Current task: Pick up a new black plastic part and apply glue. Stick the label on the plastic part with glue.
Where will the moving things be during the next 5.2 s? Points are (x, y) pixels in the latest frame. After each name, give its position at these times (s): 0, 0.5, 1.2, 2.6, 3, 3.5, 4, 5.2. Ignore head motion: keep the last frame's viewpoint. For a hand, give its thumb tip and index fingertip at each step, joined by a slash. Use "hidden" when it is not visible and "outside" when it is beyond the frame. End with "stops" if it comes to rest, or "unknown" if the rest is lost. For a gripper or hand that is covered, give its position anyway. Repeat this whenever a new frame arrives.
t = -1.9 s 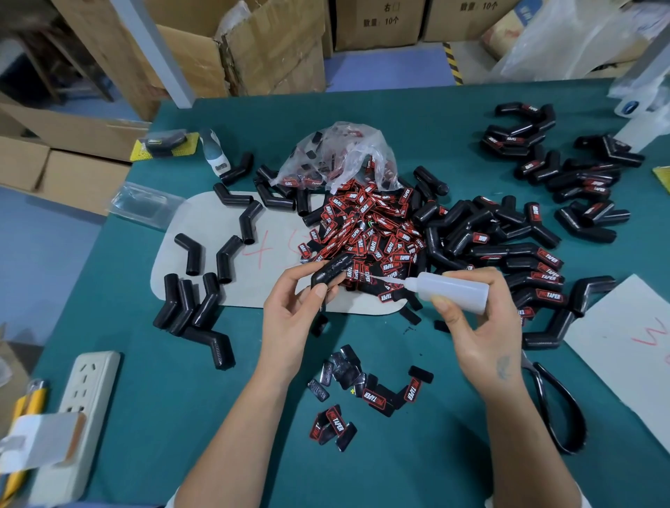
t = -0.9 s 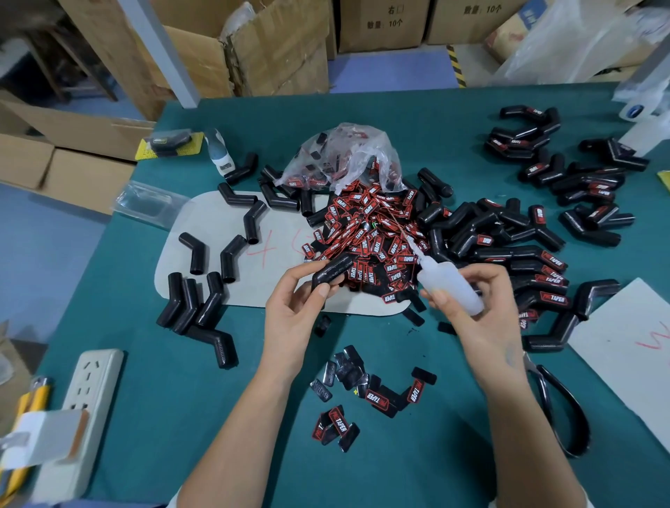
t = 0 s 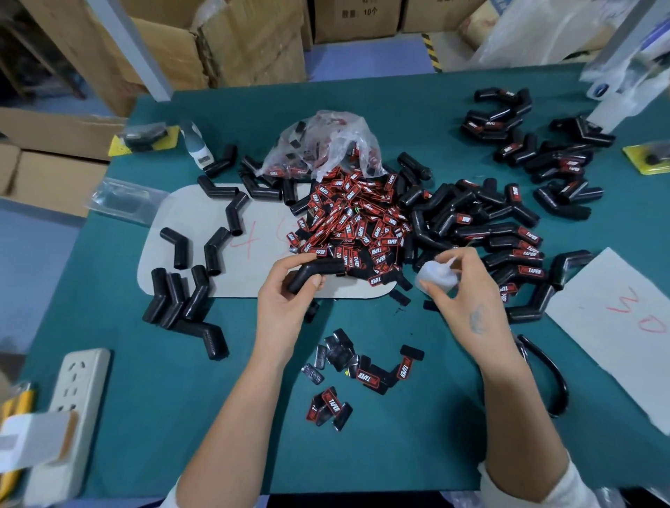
small red and black label: hidden hidden hidden hidden (356, 274) (354, 275) (350, 277) (345, 286)
left hand: (318, 276)/(314, 256) (313, 274)/(306, 253) (314, 268)/(300, 243) (314, 270)/(308, 243) (315, 270)/(311, 244) (315, 269)/(313, 245) (313, 271)/(313, 245) (330, 272)/(323, 247)
right hand: (419, 282)/(437, 262) (366, 273)/(359, 261) (371, 274)/(364, 258) (357, 272)/(354, 266) (358, 272)/(358, 267) (357, 274)/(354, 271) (357, 280)/(356, 279) (345, 284)/(349, 279)

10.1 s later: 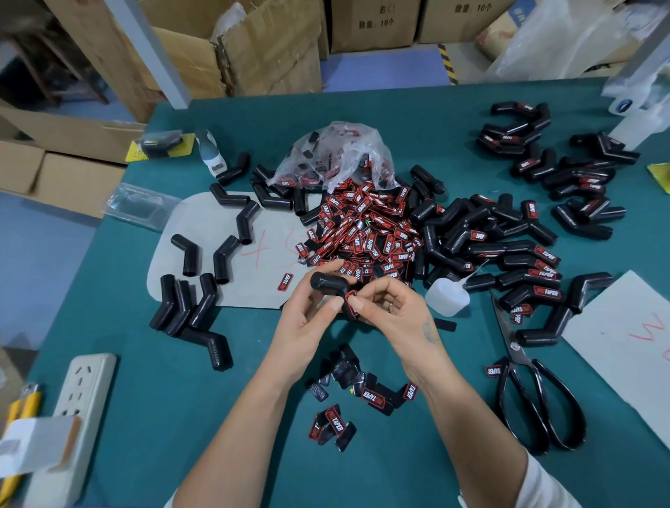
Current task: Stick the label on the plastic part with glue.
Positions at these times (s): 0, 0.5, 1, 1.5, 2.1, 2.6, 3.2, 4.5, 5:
small red and black label: (352, 304) (351, 304) (351, 304) (351, 301) (351, 288) (351, 291) (348, 290) (350, 292) (353, 294)

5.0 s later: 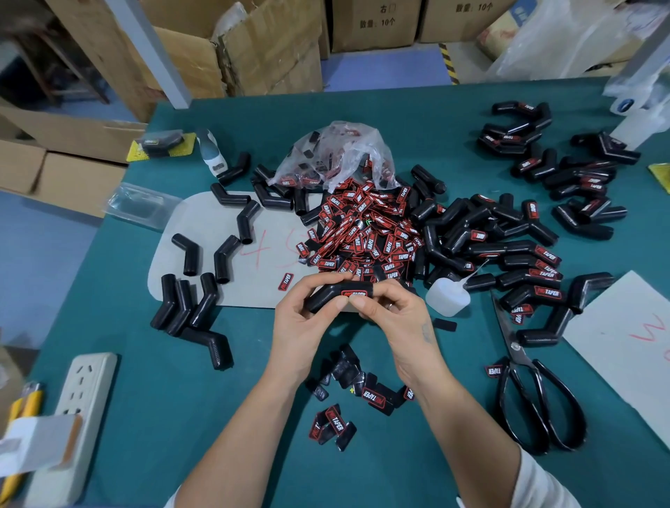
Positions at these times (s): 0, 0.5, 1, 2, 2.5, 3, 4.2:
left hand: (342, 293)/(341, 274) (341, 292)/(339, 275) (342, 296)/(349, 292) (341, 297)/(349, 286) stops
right hand: (351, 298)/(351, 294) (352, 297)/(351, 296) (354, 296)/(353, 296) (360, 291)/(354, 294) (361, 292)/(353, 292) (359, 290)/(353, 291) (359, 292)/(356, 281)

